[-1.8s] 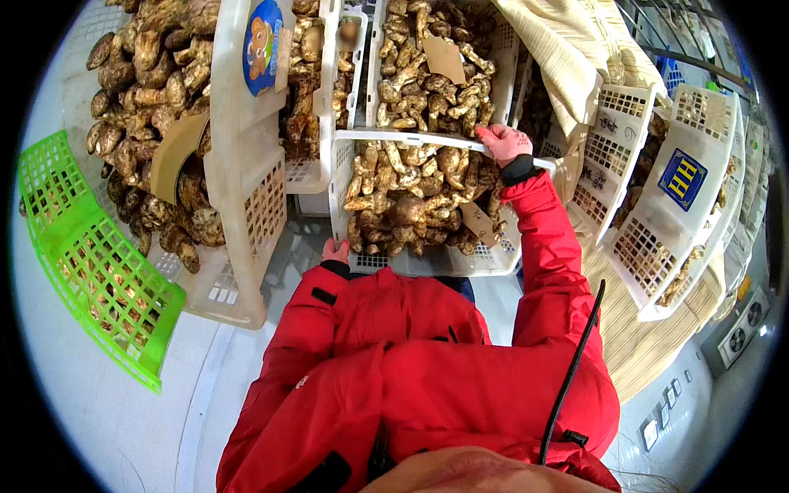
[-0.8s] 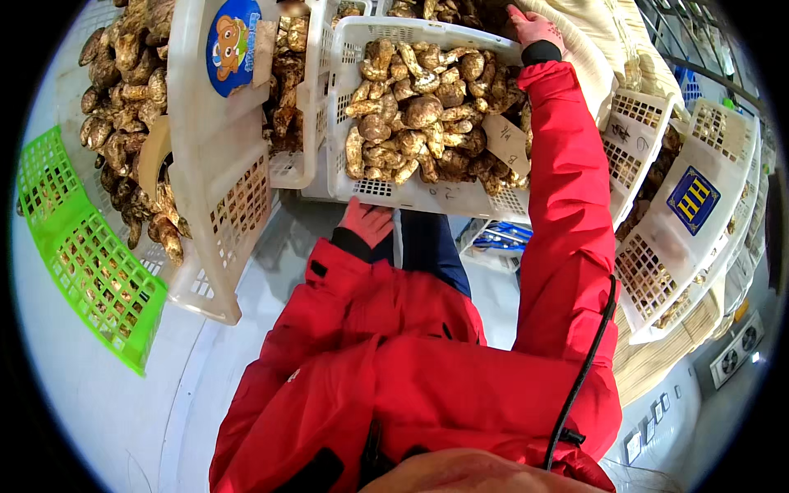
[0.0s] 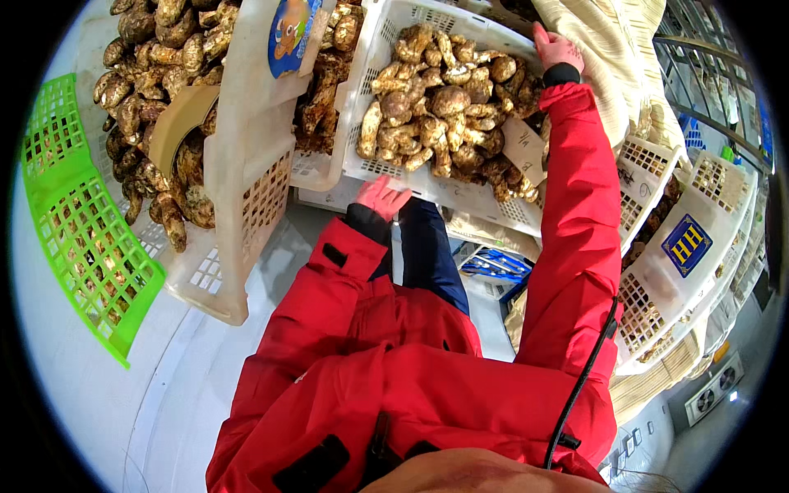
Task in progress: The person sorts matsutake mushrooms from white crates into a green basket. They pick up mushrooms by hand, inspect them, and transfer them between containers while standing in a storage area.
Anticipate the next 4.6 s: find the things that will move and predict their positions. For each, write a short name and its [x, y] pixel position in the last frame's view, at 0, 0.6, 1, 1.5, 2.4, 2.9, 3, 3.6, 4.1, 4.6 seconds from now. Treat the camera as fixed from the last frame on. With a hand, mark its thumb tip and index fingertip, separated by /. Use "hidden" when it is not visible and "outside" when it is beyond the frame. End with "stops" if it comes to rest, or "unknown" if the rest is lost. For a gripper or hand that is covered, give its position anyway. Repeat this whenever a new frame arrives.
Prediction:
white mushroom crate with HH label: [690, 259] [690, 259] [690, 259] [679, 256] [615, 216] [507, 114] [506, 112] [508, 206] [164, 137] [164, 137]
white mushroom crate with blue cartoon sticker: [210, 129] [210, 129] [210, 129] [210, 129] [210, 129] [210, 129] [210, 129] [210, 129] [208, 42] [224, 35]
green plastic basket: [84, 222] [84, 222] [84, 222] [84, 222] [84, 222] [84, 222] [84, 222] [84, 222] [84, 222] [110, 198]
left hand: [378, 182]/[384, 179] [372, 201]/[381, 192] [416, 175]/[431, 174] [678, 289]/[683, 255] [489, 157]/[461, 110] [408, 94]/[392, 76] [411, 105]/[392, 89] [314, 250]/[324, 234] [127, 241]/[132, 220] [164, 243]/[170, 225]
right hand: [530, 27]/[538, 38] [545, 124]/[536, 120] [594, 334]/[587, 312] [701, 290]/[695, 285] [707, 222]/[701, 206] [613, 145]/[604, 143] [615, 140]/[605, 136] [653, 27]/[622, 7] outside unknown

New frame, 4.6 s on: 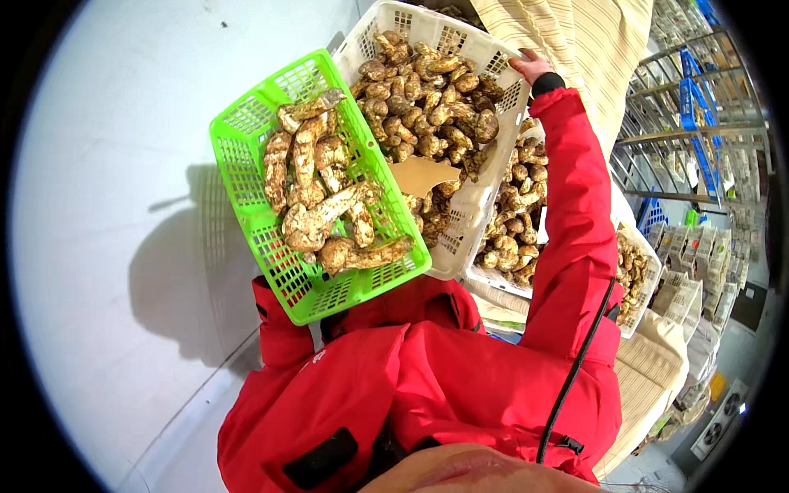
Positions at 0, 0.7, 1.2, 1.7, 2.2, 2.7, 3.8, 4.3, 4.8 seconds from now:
white mushroom crate with blue cartoon sticker: [419, 136] [440, 192] [509, 277] [451, 283] stops
green plastic basket: [318, 187] [305, 191] [417, 190] [466, 210] stops
left hand: [271, 256]/[279, 244] [257, 208]/[267, 195] [302, 160]/[326, 144] [327, 189]/[352, 194] [210, 201]/[228, 199] [245, 190]/[249, 179] [265, 189]/[265, 175] [254, 193]/[259, 182] [237, 176]/[232, 156]
right hand: [510, 60]/[521, 51] [590, 150]/[593, 140] [606, 320]/[612, 314] [589, 346]/[598, 334] [291, 228]/[296, 214] [351, 218]/[362, 209] [287, 191]/[306, 168] [308, 125]/[328, 103] [296, 134]/[310, 107]

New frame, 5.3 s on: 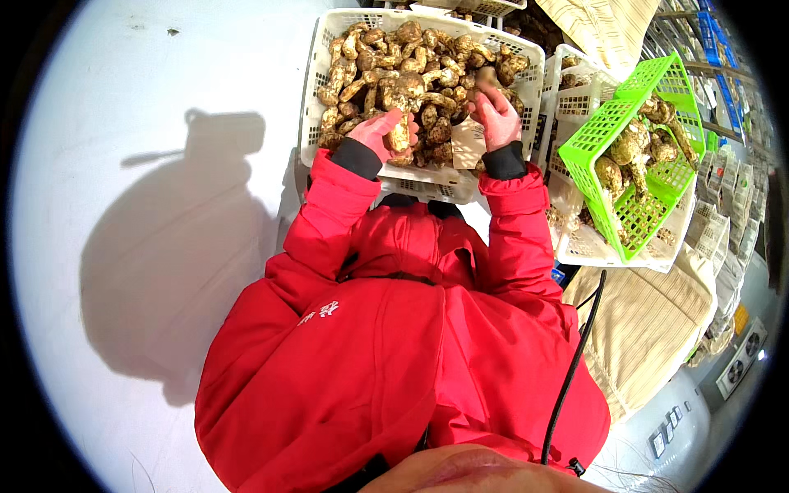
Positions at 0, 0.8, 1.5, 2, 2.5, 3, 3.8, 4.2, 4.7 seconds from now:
large round-capped matsutake mushroom: [401, 108] [306, 123] [306, 123] [398, 75] [429, 65] stops
slender matsutake mushroom: hidden hidden hidden hidden hidden [491, 91] [495, 89] [498, 90] [475, 110]
left hand: [393, 110]/[407, 116] [309, 147]/[306, 129] [314, 142]/[306, 126] [389, 101]/[382, 79] [409, 84]/[404, 63] [411, 144]/[412, 127] [431, 151]/[436, 134] [451, 154]/[456, 126] [347, 107]/[345, 96]
right hand: [483, 95]/[483, 83] [434, 72]/[439, 61] [450, 76]/[457, 65] [479, 119]/[492, 102] [502, 106]/[519, 93] [494, 57]/[509, 40] [493, 95]/[503, 89] [521, 95]/[522, 90] [518, 123]/[530, 115]

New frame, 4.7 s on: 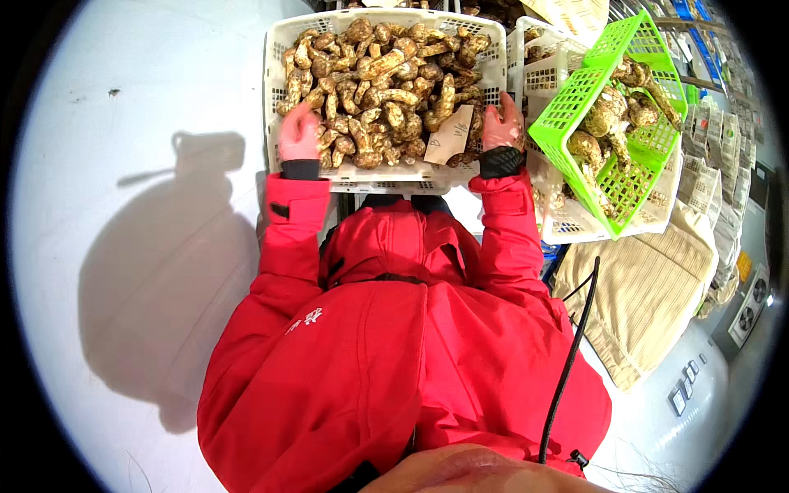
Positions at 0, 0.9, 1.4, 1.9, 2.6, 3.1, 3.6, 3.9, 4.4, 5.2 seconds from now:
white mushroom crate with brown B tag: [387, 96] [380, 98] [386, 209] [390, 225] [387, 216] [378, 215] [384, 220] [381, 220] [383, 206] [378, 198]
left hand: [309, 117]/[306, 106] [273, 114]/[262, 103] [287, 250]/[284, 237] [299, 263]/[294, 250] [276, 249]/[279, 245] [275, 251]/[275, 245] [281, 253]/[283, 248] [281, 257]/[281, 255] [289, 266]/[292, 263] [304, 263]/[309, 256]
right hand: [487, 105]/[500, 95] [493, 103]/[501, 103] [504, 213]/[499, 205] [503, 227]/[502, 217] [483, 226]/[483, 220] [482, 221]/[481, 215] [486, 226]/[485, 218] [481, 223]/[482, 216] [490, 182]/[487, 177] [464, 91]/[470, 84]

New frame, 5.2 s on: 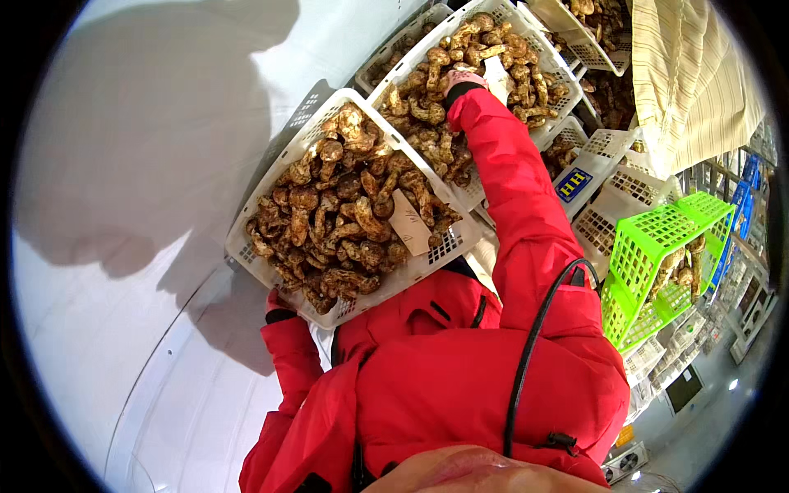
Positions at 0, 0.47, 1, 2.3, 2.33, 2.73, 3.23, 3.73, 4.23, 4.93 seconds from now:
thick pale matsutake mushroom: [446, 84] [446, 95] [488, 99] hidden hidden hidden hidden hidden hidden hidden
right hand: [444, 88]/[453, 78] [469, 99]/[475, 103] [510, 130]/[491, 131] [413, 134]/[415, 105] [413, 133]/[414, 106] [474, 100]/[486, 93] [464, 64]/[481, 51] [518, 84]/[528, 83] [465, 120]/[477, 105] [439, 95]/[454, 75]

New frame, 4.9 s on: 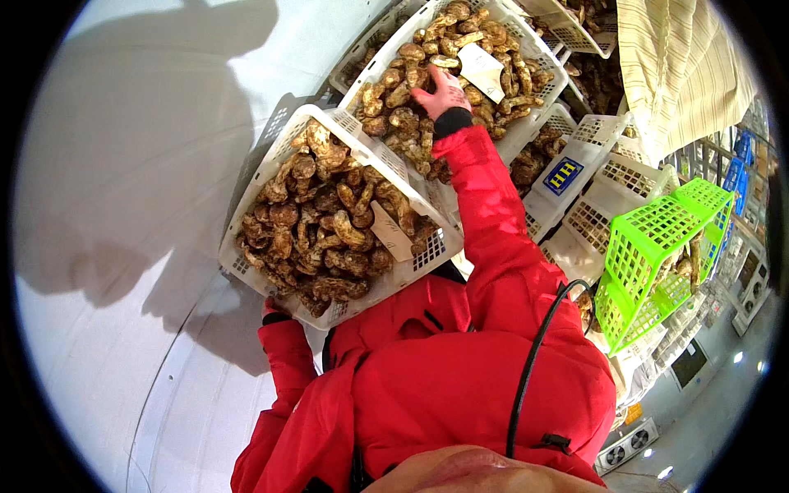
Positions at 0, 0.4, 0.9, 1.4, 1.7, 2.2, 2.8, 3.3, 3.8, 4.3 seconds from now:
white mushroom crate with brown B tag: [335, 219] [336, 219] [338, 215] [337, 216] [336, 214] [338, 212] [341, 205] stops
pale-stemmed matsutake mushroom: [417, 80] [394, 107] [406, 98] [400, 104] [400, 104] [400, 104] [400, 104] [400, 104] [400, 104] hidden
right hand: [417, 91]/[432, 68] [423, 102]/[440, 98] [394, 126]/[396, 104] [522, 108]/[539, 101] [519, 106]/[533, 99] [521, 105]/[538, 99] [498, 140]/[511, 134] [490, 152]/[495, 142] [457, 135]/[462, 133] [475, 159]/[469, 152]

